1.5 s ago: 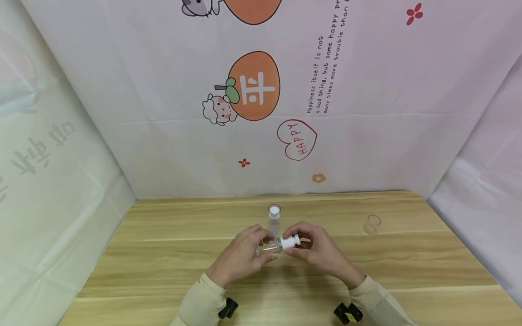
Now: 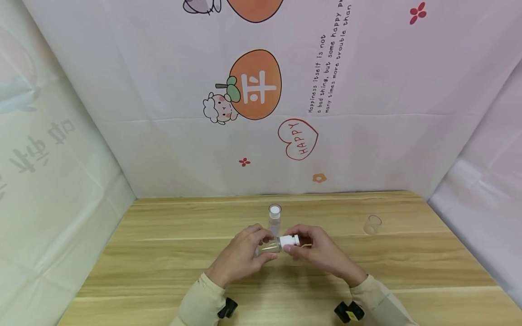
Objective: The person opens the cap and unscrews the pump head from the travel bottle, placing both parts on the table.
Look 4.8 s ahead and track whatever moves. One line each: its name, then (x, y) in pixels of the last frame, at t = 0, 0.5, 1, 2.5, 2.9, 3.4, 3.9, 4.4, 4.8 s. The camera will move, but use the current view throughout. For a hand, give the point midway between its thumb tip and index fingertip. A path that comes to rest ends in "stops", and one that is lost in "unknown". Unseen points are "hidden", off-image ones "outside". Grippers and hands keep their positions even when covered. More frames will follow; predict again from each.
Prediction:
clear travel bottle: (267, 248) (267, 248) (267, 247) (254, 241) (252, 240) stops
white pump head: (290, 241) (290, 241) (291, 241) (306, 234) (304, 235) (299, 232) stops
left hand: (281, 249) (281, 249) (280, 249) (266, 242) (263, 241) (262, 240) stops
right hand: (288, 244) (289, 245) (290, 244) (305, 236) (304, 235) (299, 233) stops

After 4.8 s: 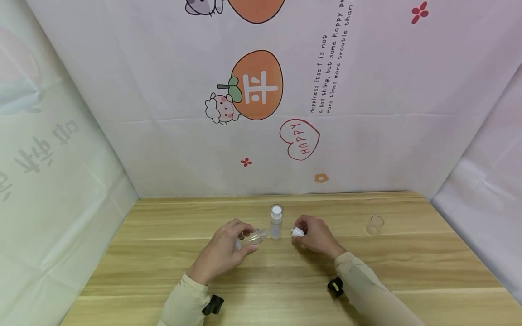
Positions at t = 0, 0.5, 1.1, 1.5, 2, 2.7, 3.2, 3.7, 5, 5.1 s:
clear travel bottle: (250, 239) (251, 240) (250, 240) (250, 239) (250, 239) (248, 239) (241, 237) (226, 231) (194, 224) (193, 224)
left hand: (261, 240) (262, 240) (262, 240) (262, 241) (261, 240) (260, 240) (253, 237) (238, 230) (203, 220) (201, 220)
right hand: (299, 234) (299, 234) (300, 234) (300, 234) (300, 234) (303, 232) (307, 234) (306, 239) (300, 244) (300, 245)

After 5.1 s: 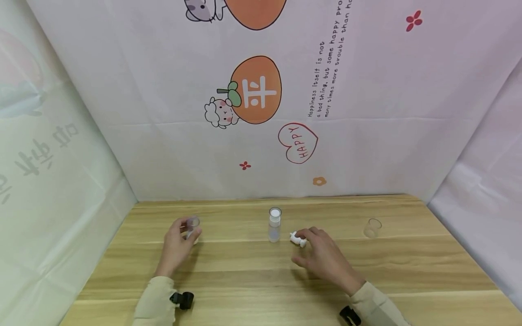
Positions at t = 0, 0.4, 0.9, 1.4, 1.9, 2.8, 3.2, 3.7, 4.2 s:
clear travel bottle: (192, 227) (188, 228) (184, 228) (180, 229) stops
left hand: (200, 223) (194, 223) (189, 224) (184, 225) (183, 224) (181, 222) (179, 218) (184, 209) (204, 209)

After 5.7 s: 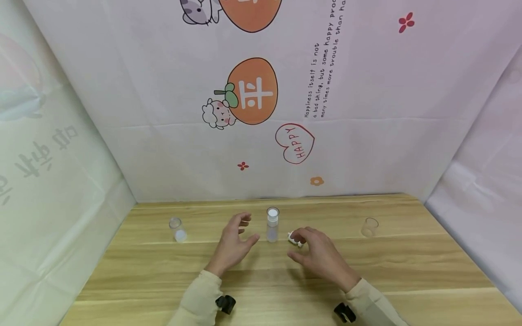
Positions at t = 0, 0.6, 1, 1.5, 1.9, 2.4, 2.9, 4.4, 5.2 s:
clear travel bottle with white pump: (272, 225) (272, 225) (272, 225) (273, 224) (272, 224) (272, 224) (273, 224) (271, 231) (270, 239)
clear plastic cap: (272, 215) (272, 215) (272, 215) (272, 215) (272, 215) (272, 215) (273, 215) (280, 226) (283, 236)
left hand: (260, 224) (270, 228) (277, 228) (279, 226) (280, 226) (280, 225) (280, 224) (277, 234) (277, 241)
right hand: (294, 246) (292, 249) (292, 249) (292, 249) (291, 250) (291, 250) (291, 249) (293, 235) (288, 238)

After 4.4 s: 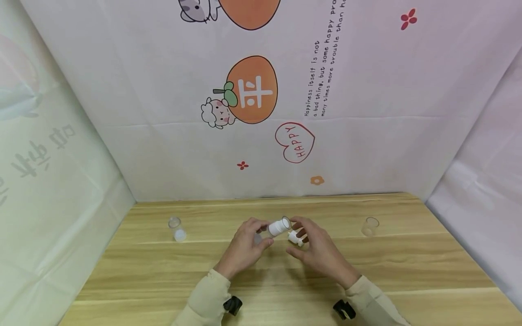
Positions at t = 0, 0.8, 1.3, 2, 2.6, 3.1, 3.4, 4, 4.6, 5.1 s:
clear travel bottle with white pump: (271, 231) (270, 239) (273, 242) (273, 241) (273, 241) (272, 241) stops
clear plastic cap: (280, 226) (283, 236) (287, 240) (288, 240) (288, 238) stops
left hand: (277, 234) (277, 241) (278, 244) (279, 243) (279, 243) (278, 242) stops

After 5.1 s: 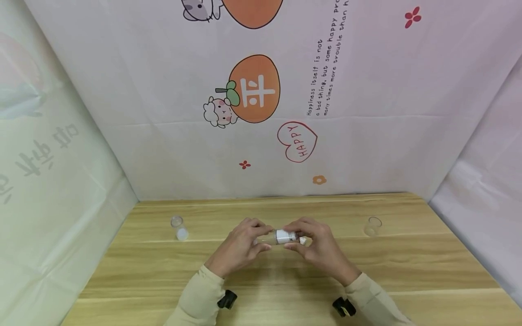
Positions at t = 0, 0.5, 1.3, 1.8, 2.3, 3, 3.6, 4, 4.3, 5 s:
clear plastic cap: (287, 236) (290, 237) (301, 231) (314, 227) (323, 226) (333, 225) (334, 227) stops
right hand: (288, 239) (290, 239) (297, 232) (305, 228) (314, 226) (325, 225) (330, 228) (331, 231) stops

